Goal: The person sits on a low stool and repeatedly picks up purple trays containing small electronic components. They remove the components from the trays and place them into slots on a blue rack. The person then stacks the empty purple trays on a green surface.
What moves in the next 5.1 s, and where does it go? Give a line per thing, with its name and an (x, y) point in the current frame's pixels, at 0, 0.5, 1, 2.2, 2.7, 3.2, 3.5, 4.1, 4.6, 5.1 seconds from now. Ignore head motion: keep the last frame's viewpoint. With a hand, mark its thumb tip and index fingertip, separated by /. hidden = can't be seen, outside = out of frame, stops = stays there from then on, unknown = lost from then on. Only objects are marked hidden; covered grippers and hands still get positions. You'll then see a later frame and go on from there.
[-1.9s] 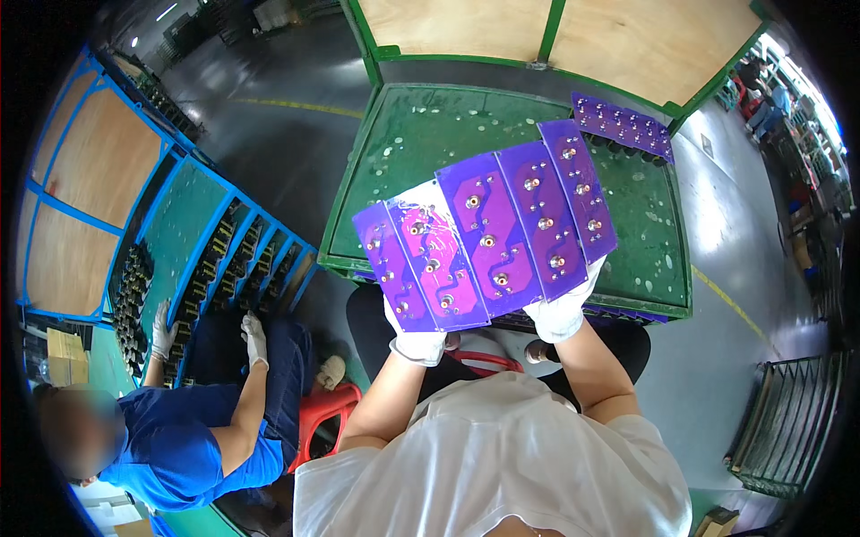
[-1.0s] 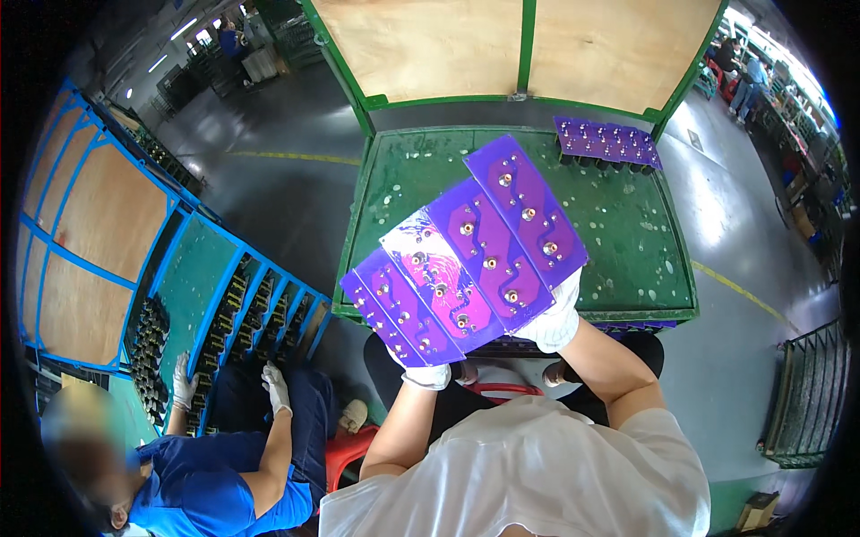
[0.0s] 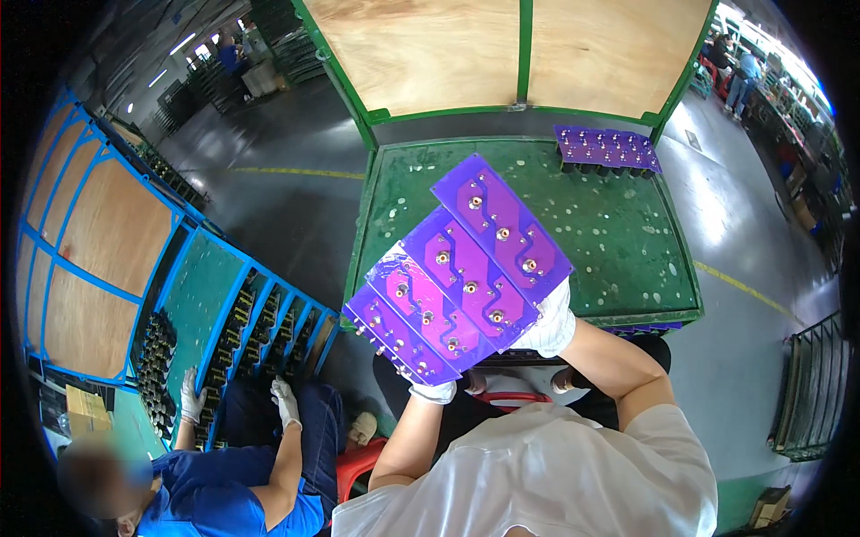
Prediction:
bunch of purple circuit boards: (457, 275) (401, 287) (308, 315) (242, 374) (150, 373) hidden hidden hidden hidden hidden
left hand: (401, 332)/(419, 301) (383, 346)/(386, 316) (354, 387)/(338, 363) (272, 420)/(264, 424) (335, 363)/(313, 359) (501, 267)/(495, 253) (545, 229)/(532, 212) (564, 181)/(541, 167) (571, 174)/(547, 162) (564, 180)/(547, 163)
right hand: (495, 299)/(480, 257) (441, 333)/(443, 273) (376, 340)/(376, 272) (281, 385)/(275, 364) (340, 354)/(335, 341) (531, 254)/(533, 242) (602, 226)/(614, 212) (621, 185)/(634, 184) (622, 178)/(640, 173) (619, 177)/(632, 178)

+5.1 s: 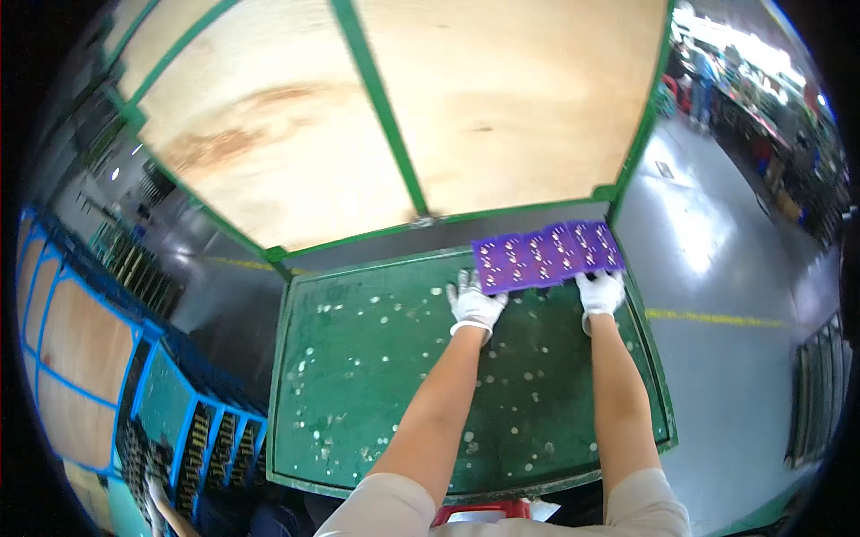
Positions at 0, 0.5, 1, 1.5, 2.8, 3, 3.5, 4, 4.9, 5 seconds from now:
pair of purple circuit boards: (500, 264) (450, 368) (392, 453) (379, 460) (345, 510) outside outside outside outside outside
pair of purple circuit boards: (550, 256) (513, 349) (457, 440) (445, 447) (417, 495) outside outside outside outside outside
pair of purple circuit boards: (597, 248) (570, 333) (521, 426) stops
left hand: (507, 292)/(486, 270) (462, 382)/(449, 355) (416, 461)/(391, 427) (411, 460)/(402, 427) (397, 501)/(350, 465) outside/(325, 501) (301, 509)/(327, 493) outside/(311, 514) outside/(326, 519) outside/(330, 515)
right hand: (578, 273)/(596, 269) (553, 366)/(573, 359) (495, 480)/(508, 467) (440, 457)/(468, 429) (417, 473)/(440, 451) (406, 510)/(425, 479) (410, 527)/(431, 499) outside/(426, 510) outside/(445, 518) outside/(444, 518)

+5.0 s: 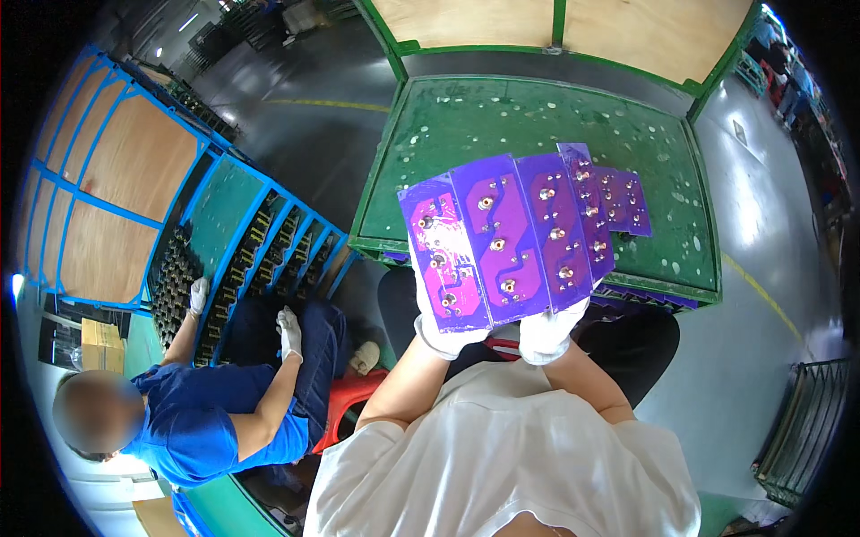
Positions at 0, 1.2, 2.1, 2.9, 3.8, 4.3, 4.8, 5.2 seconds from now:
pair of purple circuit boards: (472, 250) (442, 261) (412, 268) (381, 280) (405, 271) (472, 250) (488, 236) (499, 224)
pair of purple circuit boards: (571, 227) (550, 236) (494, 223) (455, 234) (483, 213) (501, 227) (504, 215) (506, 202)
left hand: (432, 272)/(463, 230) (417, 263)/(454, 235) (402, 280)/(418, 243) (396, 279)/(420, 241) (389, 296)/(407, 252) (430, 249)/(408, 214) (461, 240)/(468, 212) (471, 231)/(476, 209)
right hand: (520, 285)/(570, 250) (494, 295)/(555, 241) (466, 289)/(504, 235) (433, 301)/(436, 244) (467, 279)/(492, 234) (528, 253)/(520, 235) (529, 237)/(520, 226) (540, 203)/(523, 201)

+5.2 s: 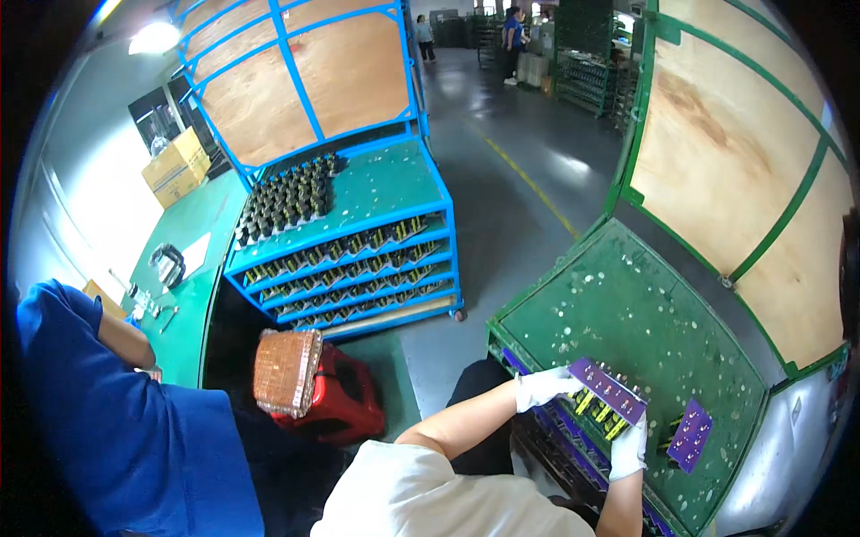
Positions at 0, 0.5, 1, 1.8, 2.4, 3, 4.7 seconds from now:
pair of purple circuit boards: (605, 395) (595, 367) (639, 353) (633, 369) (657, 389) (565, 298) (346, 208)
pair of purple circuit boards: (622, 383) (619, 356) (623, 384) (649, 396) (638, 412) (654, 394) (619, 382)
left hand: (584, 386)/(596, 370) (575, 365)/(577, 349) (626, 373)/(620, 361) (629, 347)/(622, 341) (641, 388)/(641, 382) (520, 281)/(544, 279) (576, 387)/(590, 363)
right hand: (644, 401)/(631, 389) (638, 372)/(634, 365) (659, 378)/(654, 367) (649, 401)/(643, 389) (654, 401)/(649, 388) (672, 423)/(671, 406) (618, 413)/(626, 398)

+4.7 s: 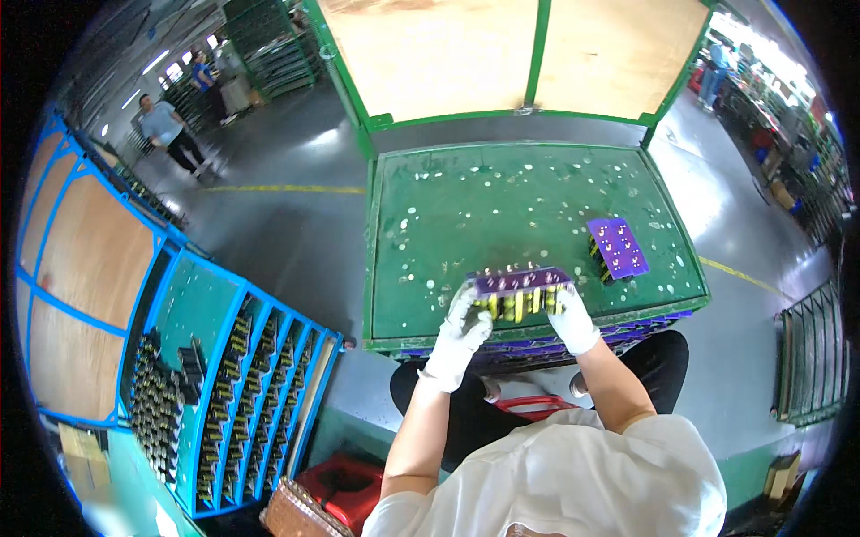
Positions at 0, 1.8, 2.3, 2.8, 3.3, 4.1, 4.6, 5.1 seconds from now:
pair of purple circuit boards: (519, 290) (193, 315) (195, 325) stops
pair of purple circuit boards: (618, 248) (618, 248) (618, 248) (618, 248) (618, 248) (581, 247) (613, 247) (596, 300)
left hand: (488, 323)/(477, 291) (200, 318)/(193, 316) (196, 336)/(204, 328) (327, 312)/(334, 303) (520, 309)/(518, 300) (554, 261)/(542, 237) (606, 245)/(600, 233) (581, 290)/(580, 285)
right hand: (543, 298)/(537, 279) (477, 354)/(475, 309) (477, 353)/(472, 308) (463, 350)/(464, 309) (551, 337)/(556, 327) (595, 276)/(615, 256) (624, 269)/(614, 265) (615, 298)/(597, 291)

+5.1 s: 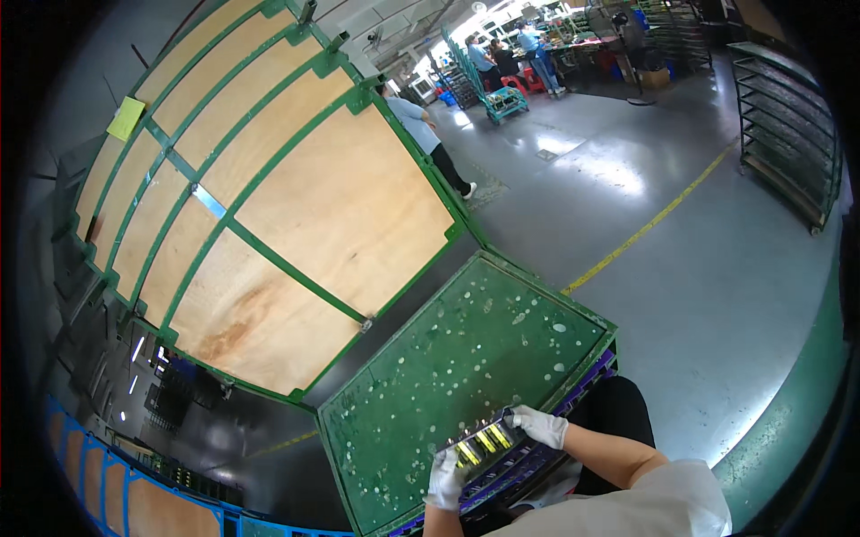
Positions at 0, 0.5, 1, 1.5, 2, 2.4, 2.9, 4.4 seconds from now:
pair of purple circuit boards: (481, 440) (459, 457) (446, 461) (395, 486) (359, 506) (349, 518) outside outside
left hand: (454, 447)/(465, 437) (446, 473)/(444, 452) (387, 477)/(402, 456) (358, 512)/(363, 489) (335, 533)/(334, 515) outside/(327, 528) outside outside
right hand: (503, 424)/(492, 425) (480, 429)/(465, 435) (485, 417)/(493, 427) (492, 415)/(496, 417) (496, 415)/(501, 412) (501, 409)/(505, 408) (503, 404)/(508, 403) (429, 510)/(407, 495)

